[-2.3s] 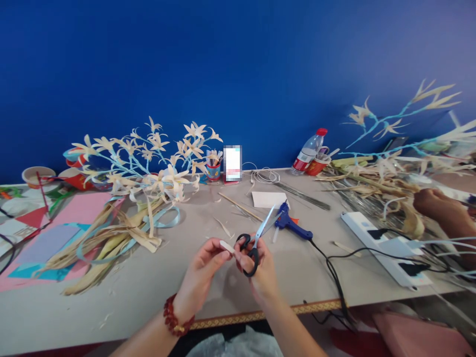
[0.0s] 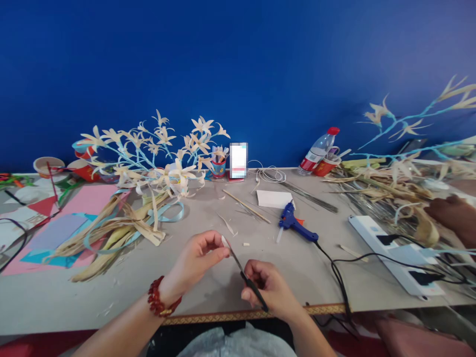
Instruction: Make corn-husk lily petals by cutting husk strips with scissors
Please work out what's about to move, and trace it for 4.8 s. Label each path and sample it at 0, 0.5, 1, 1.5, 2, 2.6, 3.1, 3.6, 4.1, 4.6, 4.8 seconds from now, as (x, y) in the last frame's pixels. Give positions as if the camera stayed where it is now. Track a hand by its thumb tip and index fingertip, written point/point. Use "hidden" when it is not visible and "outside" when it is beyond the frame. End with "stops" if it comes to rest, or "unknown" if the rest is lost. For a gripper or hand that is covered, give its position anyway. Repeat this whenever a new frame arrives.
black-handled scissors: (243, 273) (244, 273) (244, 273) (244, 275) (248, 267) (258, 242) (255, 242) (252, 248) (257, 245) (255, 249) (246, 251)
small pale corn-husk strip: (225, 242) (225, 243) (226, 244) (226, 246) (227, 249) (231, 257) (233, 261) (232, 258) (229, 247) (229, 248) (231, 251)
left hand: (231, 248)/(227, 252) (233, 249)/(227, 253) (234, 250)/(228, 255) (232, 254)/(225, 259) (230, 255)/(227, 259) (229, 265)/(231, 269) (227, 263)/(230, 266) (230, 253)/(227, 257) (232, 249)/(230, 254) (231, 249)/(229, 255) (232, 255)/(230, 261)
right hand: (242, 295)/(252, 285) (242, 294)/(252, 286) (241, 292)/(255, 286) (242, 297)/(253, 288) (244, 284)/(254, 279) (240, 259)/(246, 247) (238, 261)/(245, 247) (235, 263)/(245, 247) (235, 256)/(244, 246) (241, 258)/(247, 249) (240, 260)/(244, 251)

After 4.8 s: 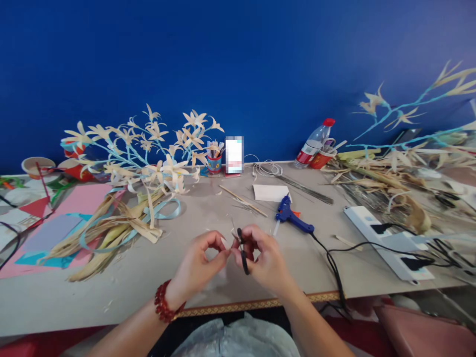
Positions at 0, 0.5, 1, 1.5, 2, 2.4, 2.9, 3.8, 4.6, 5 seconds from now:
black-handled scissors: (241, 245) (239, 241) (234, 224) (234, 221) (232, 224) (232, 225) (235, 222) (232, 229) (237, 225) (239, 218)
small pale corn-husk strip: (226, 245) (228, 246) (224, 233) (223, 230) (225, 232) (225, 233) (223, 228) (225, 230) (226, 233) (228, 236)
left hand: (228, 249)/(226, 255) (228, 248)/(226, 253) (228, 237)/(223, 241) (225, 234)/(222, 238) (226, 239)/(223, 241) (227, 238)/(224, 242) (223, 230)/(223, 236) (224, 234)/(227, 239) (227, 234)/(227, 241) (228, 234)/(228, 240)
right hand: (236, 254)/(239, 245) (238, 252)/(240, 244) (233, 238)/(235, 229) (231, 235)/(233, 226) (231, 237)/(233, 228) (231, 238)/(233, 228) (231, 231)/(234, 223) (231, 237)/(232, 228) (230, 236)/(233, 226) (228, 236)/(235, 223)

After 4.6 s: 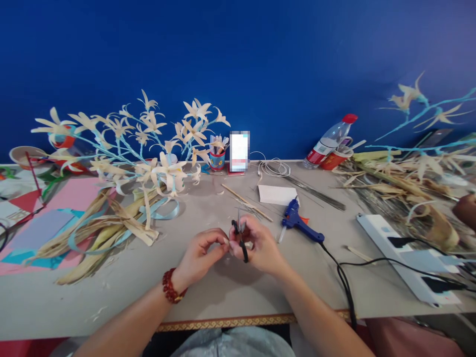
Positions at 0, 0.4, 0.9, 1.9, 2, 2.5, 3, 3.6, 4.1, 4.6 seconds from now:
black-handled scissors: (240, 235) (244, 228) (240, 234) (238, 235) (239, 235) (242, 232) (241, 233) (248, 218) (238, 229) (227, 235)
small pale corn-husk strip: (228, 243) (230, 247) (228, 248) (228, 249) (228, 249) (229, 247) (227, 246) (210, 226) (217, 233) (208, 224)
left hand: (230, 245)/(229, 253) (230, 246)/(230, 253) (229, 247)/(226, 256) (227, 249)/(226, 257) (227, 248)/(226, 258) (230, 246)/(226, 255) (227, 241)/(225, 253) (206, 224)/(210, 232) (212, 229)/(213, 234) (213, 229)/(212, 233)
right hand: (232, 247)/(236, 236) (230, 248)/(238, 233) (231, 250)/(236, 237) (234, 249)/(238, 238) (234, 248)/(238, 238) (234, 247)/(237, 235) (228, 245)/(239, 236) (237, 234)/(247, 225) (223, 247)/(232, 231) (217, 251)/(230, 243)

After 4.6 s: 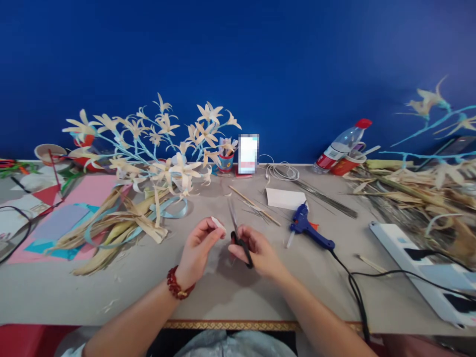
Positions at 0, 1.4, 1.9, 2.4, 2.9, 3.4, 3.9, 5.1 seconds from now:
black-handled scissors: (237, 236) (229, 243) (230, 245) (230, 245) (230, 244) (230, 242) (252, 230) (244, 233)
small pale corn-husk strip: (218, 224) (211, 221) (215, 226) (217, 226) (217, 226) (217, 227) (226, 231) (235, 237)
left hand: (223, 230)/(222, 233) (215, 226)/(213, 231) (218, 230)/(217, 237) (219, 231)/(216, 237) (219, 231)/(216, 237) (219, 230)/(217, 237) (227, 236)/(225, 239) (233, 237)/(232, 246)
right hand: (227, 252)/(239, 244) (221, 258)/(237, 254) (227, 259)/(238, 255) (226, 261)/(238, 255) (225, 260)/(238, 255) (224, 256)/(239, 253) (255, 239)/(266, 234) (238, 239)/(238, 242)

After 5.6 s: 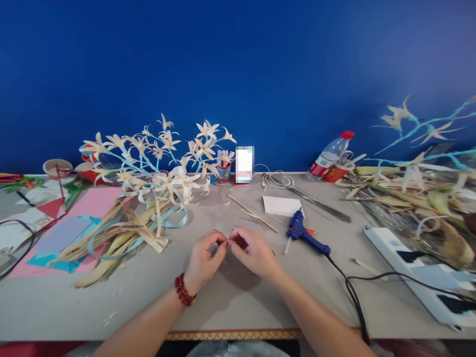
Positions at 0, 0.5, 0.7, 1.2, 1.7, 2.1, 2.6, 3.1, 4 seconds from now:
left hand: (225, 243)/(227, 249) (218, 241)/(222, 245) (221, 239)/(227, 239) (223, 238)/(226, 242) (223, 240)/(226, 242) (221, 237)/(225, 238) (218, 236)/(221, 240) (221, 238)/(224, 242) (224, 242)/(224, 248)

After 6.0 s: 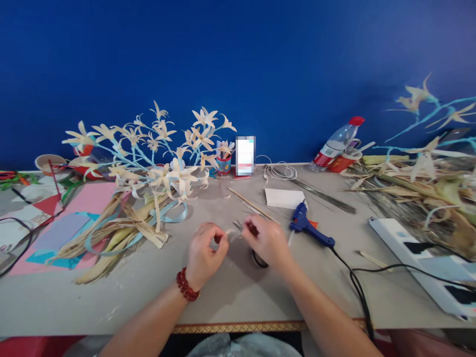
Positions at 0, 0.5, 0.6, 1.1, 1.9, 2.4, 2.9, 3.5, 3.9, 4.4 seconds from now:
small pale corn-husk strip: (230, 233) (229, 235) (228, 232) (230, 241) (231, 243) (235, 247) stops
left hand: (222, 237)/(223, 244) (222, 237)/(222, 244) (222, 236)/(222, 242) (227, 239)/(228, 244) (231, 242)/(229, 246) (222, 242)/(226, 248) (226, 245)/(226, 254) (227, 245)/(225, 251) (229, 245)/(230, 247) (225, 242)/(229, 243)
right hand: (243, 229)/(242, 231) (246, 228)/(244, 228) (248, 227)/(244, 224) (234, 240)/(237, 240) (233, 241)/(237, 245) (238, 242)/(242, 245) (235, 243)/(240, 246) (235, 244)/(239, 247) (235, 244)/(239, 247) (237, 240)/(240, 244)

